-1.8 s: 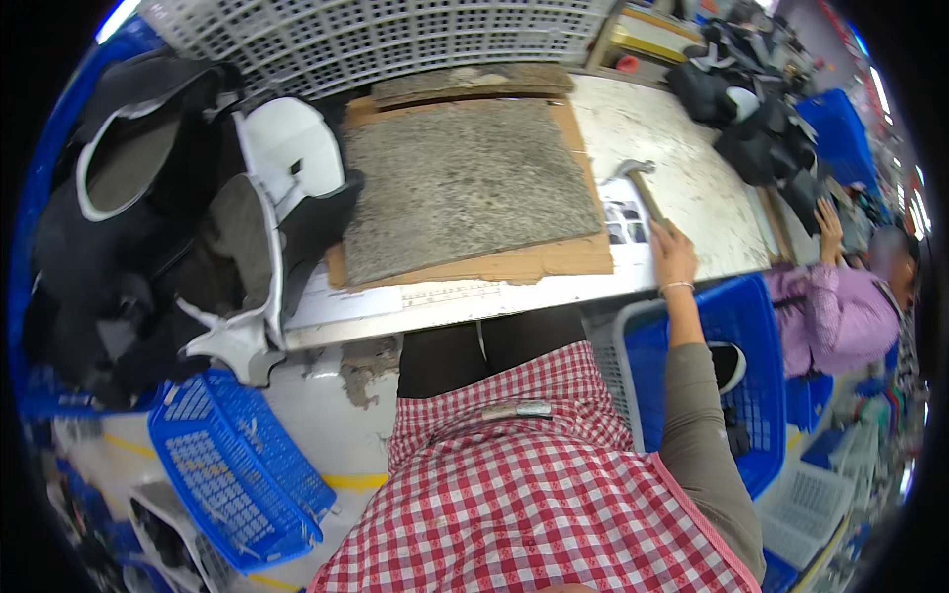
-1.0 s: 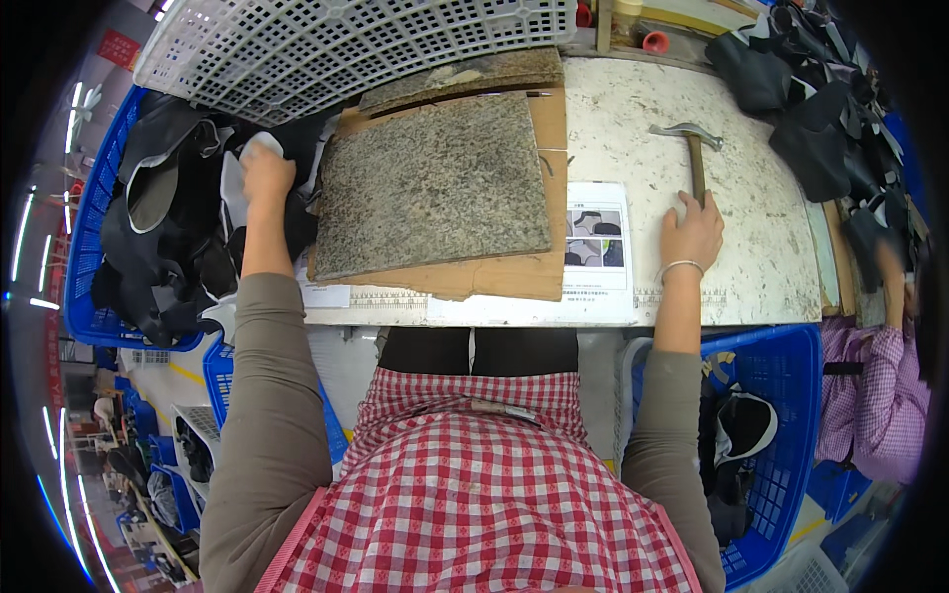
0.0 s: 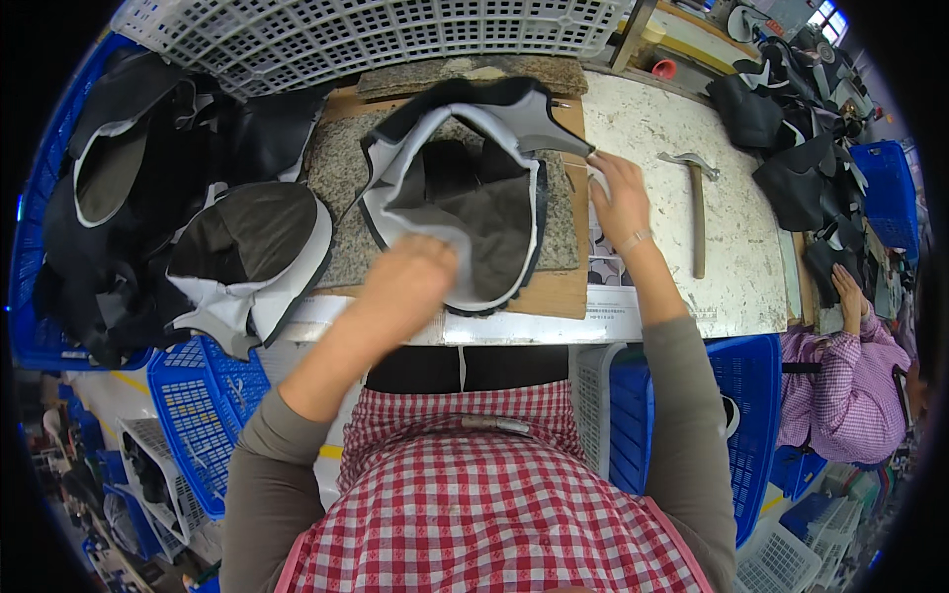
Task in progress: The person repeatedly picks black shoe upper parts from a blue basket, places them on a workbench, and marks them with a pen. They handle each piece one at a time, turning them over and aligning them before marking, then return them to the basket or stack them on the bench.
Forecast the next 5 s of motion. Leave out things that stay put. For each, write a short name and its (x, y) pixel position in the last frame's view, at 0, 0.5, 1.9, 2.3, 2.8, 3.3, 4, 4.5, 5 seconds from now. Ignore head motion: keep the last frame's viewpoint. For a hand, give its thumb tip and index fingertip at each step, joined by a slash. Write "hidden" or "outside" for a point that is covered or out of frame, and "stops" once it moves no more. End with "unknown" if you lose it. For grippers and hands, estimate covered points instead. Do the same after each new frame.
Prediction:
pen with black grip: hidden hidden (557, 195) (544, 198) (539, 202) (490, 138) (695, 250) (550, 233) (511, 226)
black shoe upper with pale lining: (457, 193) (421, 127) (432, 164) (429, 166) (429, 164) (419, 149) (619, 168) stops
black shoe upper with pale lining: (249, 259) (249, 259) (249, 259) (249, 259) (249, 259) (249, 259) (277, 183) (381, 183) (384, 194)
left hand: (434, 276)/(447, 253) (451, 185)/(446, 145) (481, 186)/(478, 167) (480, 185)/(474, 168) (482, 185)/(478, 166) (422, 268)/(428, 239) (238, 221)/(242, 195) (446, 236)/(429, 199) (414, 220)/(416, 200)
right hand: (597, 181)/(594, 163) (566, 109)/(554, 99) (495, 200)/(516, 205) (495, 195)/(512, 200) (499, 197)/(515, 204) (465, 142)/(500, 125) (694, 217)/(703, 220) (498, 215)/(508, 217) (467, 219)/(489, 228)

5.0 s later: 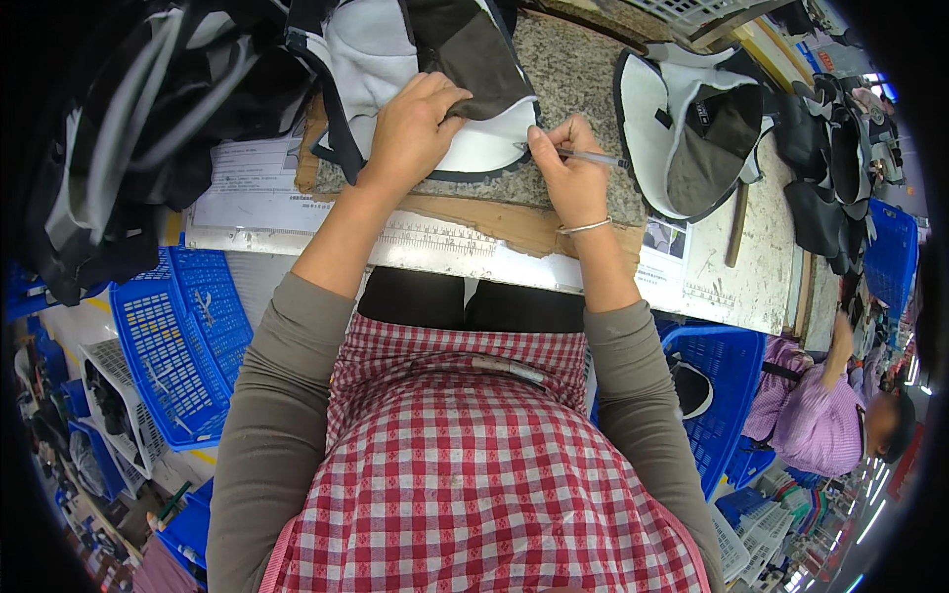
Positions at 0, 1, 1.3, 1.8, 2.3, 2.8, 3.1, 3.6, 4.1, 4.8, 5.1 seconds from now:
pen with black grip: (578, 154) (570, 55) hidden hidden hidden (556, 163) (511, 146) (313, 226) (267, 217) (240, 233) (237, 234)
empty blue plastic basket: (178, 344) (178, 344) (178, 344) (178, 344) (178, 344) (178, 344) (178, 344) (187, 365) (189, 376) (183, 340) (183, 340)
black shoe upper with pale lining: (426, 82) (436, 70) (629, 22) (679, 99) stops
black shoe upper with pale lining: hidden (193, 64) (193, 64) (193, 64) hidden (452, 46) (431, 67) stops
black shoe upper with pale lining: hidden (186, 144) (157, 158) (198, 167) (113, 186) (214, 107) (215, 147) stops
left hand: (458, 120)/(466, 96) (239, 246)/(258, 241) (145, 219)/(80, 197) (275, 224)/(256, 210) (65, 269)/(51, 265) (308, 169)/(318, 132) (228, 324)/(223, 309) (267, 399)/(250, 398) (282, 382)/(269, 385) (362, 294)/(359, 291) (354, 310)/(354, 307)
right hand: (528, 132)/(549, 149) (500, 54)/(524, 43) (706, 61)/(717, 63) (388, 121)/(434, 55) unknown

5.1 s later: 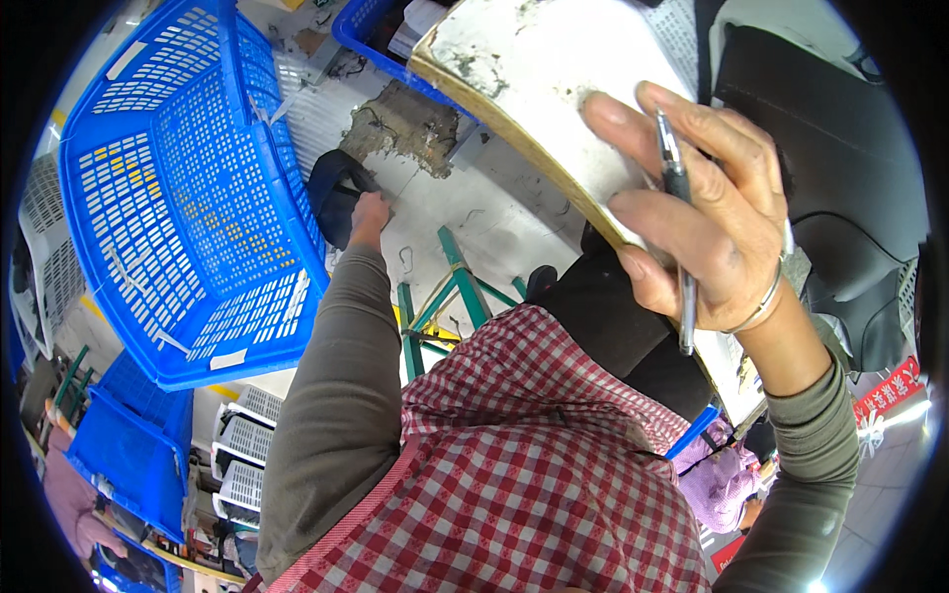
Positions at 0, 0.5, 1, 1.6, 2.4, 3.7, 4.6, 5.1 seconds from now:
pen with black grip: (678, 230) (639, 213) (725, 285) (709, 392) (716, 426) (778, 327) (810, 331) (822, 503)
empty blue plastic basket: (193, 208) (193, 208) (193, 208) (150, 246) (223, 213) (577, 510) stops
black shoe upper with pale lining: (854, 316) (854, 316) (854, 316) (854, 316) (854, 316) (799, 219) (821, 256) (859, 396)
black shoe upper with pale lining: (341, 193) (396, 183) hidden hidden hidden hidden hidden hidden
left hand: (387, 201)/(384, 195) (352, 228)/(353, 222) unknown
right hand: (625, 240)/(639, 192) (608, 205)/(605, 162) (721, 246)/(732, 217) (724, 360)/(724, 339) (737, 409)/(735, 378) (780, 298)/(771, 305) (822, 314)/(824, 290) (863, 476)/(870, 475)

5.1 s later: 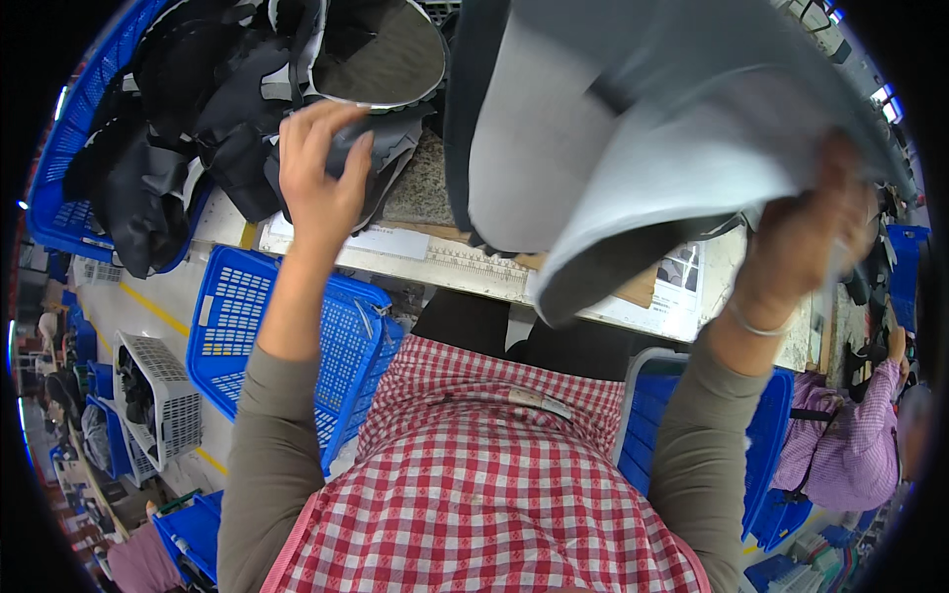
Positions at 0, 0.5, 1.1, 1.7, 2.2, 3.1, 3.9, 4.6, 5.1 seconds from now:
pen with black grip: (833, 267) (779, 146) (743, 200) (605, 188) (600, 231) (599, 205) (607, 213) (644, 206) (655, 218)
black shoe upper with pale lining: (479, 92) (493, 83) (487, 67) (511, 122) (525, 138) (531, 152) (575, 127) (586, 132) (643, 156)
black shoe upper with pale lining: (652, 133) (734, 103) (719, 123) (732, 138) stops
black shoe upper with pale lining: (374, 53) (374, 53) (374, 53) (374, 53) (374, 53) (374, 53) (392, 75) (385, 49) (493, 135)
left hand: (376, 142)/(378, 116) (512, 155)/(492, 119) (444, 75)/(427, 68) (493, 184)/(528, 172) (525, 183)/(530, 147) (528, 153)/(514, 145) (424, 125)/(446, 95) (351, 29)/(370, 13) (482, 194)/(484, 159)
right hand: (813, 141)/(822, 123) (755, 104)/(752, 93) (724, 154)/(719, 141) (566, 172)/(593, 151) (561, 196)/(556, 189) (567, 189)/(574, 201) (592, 187)/(580, 169) (633, 180)/(606, 161) (655, 191)/(619, 170)

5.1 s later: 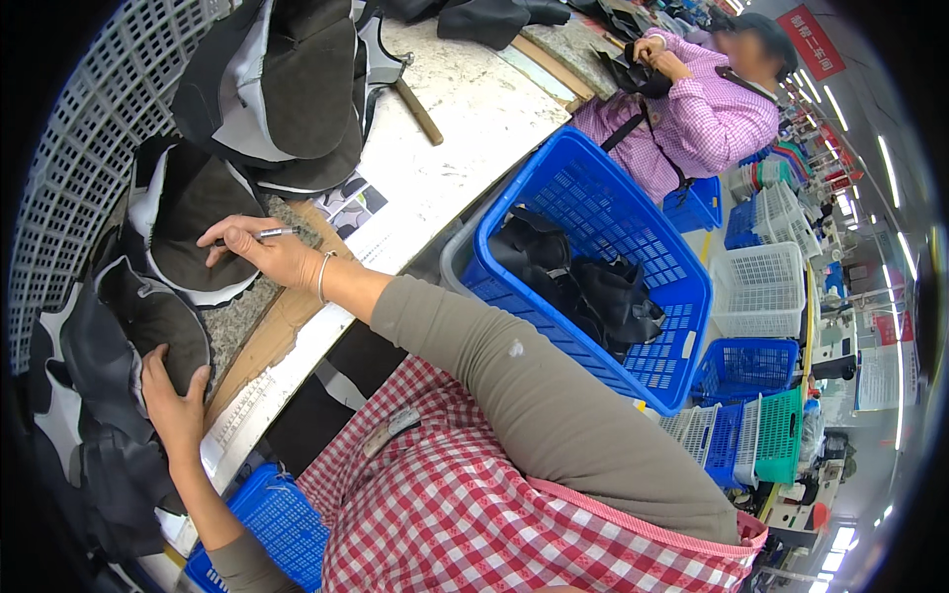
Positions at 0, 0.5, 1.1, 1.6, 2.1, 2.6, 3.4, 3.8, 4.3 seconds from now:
pen with black grip: (259, 234) (207, 302) (219, 305) (217, 286) (203, 181) (287, 88) (268, 230) (194, 301) (230, 287)
black shoe upper with pale lining: (197, 218) (195, 237) (195, 237) (195, 237) (217, 228) (255, 151) (210, 205) stops
black shoe upper with pale lining: (119, 482) (119, 482) (119, 482) (119, 482) (119, 482) (119, 482) hidden (99, 395) (135, 334)
black shoe upper with pale lining: (141, 338) (118, 365) (124, 397) (121, 390) (98, 350) (116, 216) (90, 393) stops
left hand: (187, 371)/(161, 351) (175, 343)/(159, 337) (183, 338)/(171, 329) (178, 338)/(163, 330) (116, 371)/(111, 339) (211, 202)/(167, 175) unknown
right hand: (225, 230)/(204, 245) (183, 339)/(188, 328) (198, 338)/(212, 324) (195, 302)/(204, 302) (201, 187)/(214, 152) (263, 96)/(284, 79) (213, 234)/(220, 189) (172, 345)/(158, 289) (182, 318)/(182, 316)

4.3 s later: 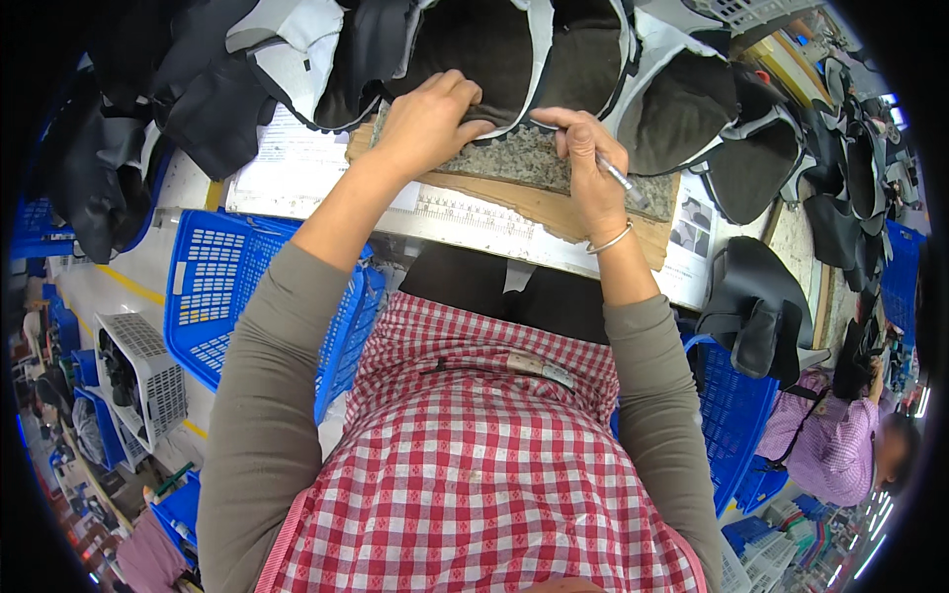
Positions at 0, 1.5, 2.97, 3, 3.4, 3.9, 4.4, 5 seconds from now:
pen with black grip: (608, 168) (781, 406) (780, 339) (777, 335) (747, 321) (573, 154) (549, 140) (585, 139)
black shoe upper with pale lining: (756, 304) (752, 308) (765, 206) stops
black shoe upper with pale lining: (467, 62) (452, 43) (686, 60) stops
black shoe upper with pale lining: (319, 62) (319, 62) (340, 28) (339, 28) outside (418, 75) (426, 87) (418, 77)
left hand: (480, 122)/(471, 100) (387, 44)/(364, 4) (350, 122)/(354, 78) (352, 114)/(355, 71) (306, 23)/(297, 15) (485, 137)/(473, 105) (478, 117)/(471, 99) (469, 81)/(453, 46)
right hand: (549, 122)/(540, 117) (796, 371)/(800, 392) (795, 306)/(803, 297) (791, 301)/(799, 290) (771, 289)/(754, 250) (526, 130)/(538, 131) (505, 124)/(525, 136) (546, 118)/(562, 138)

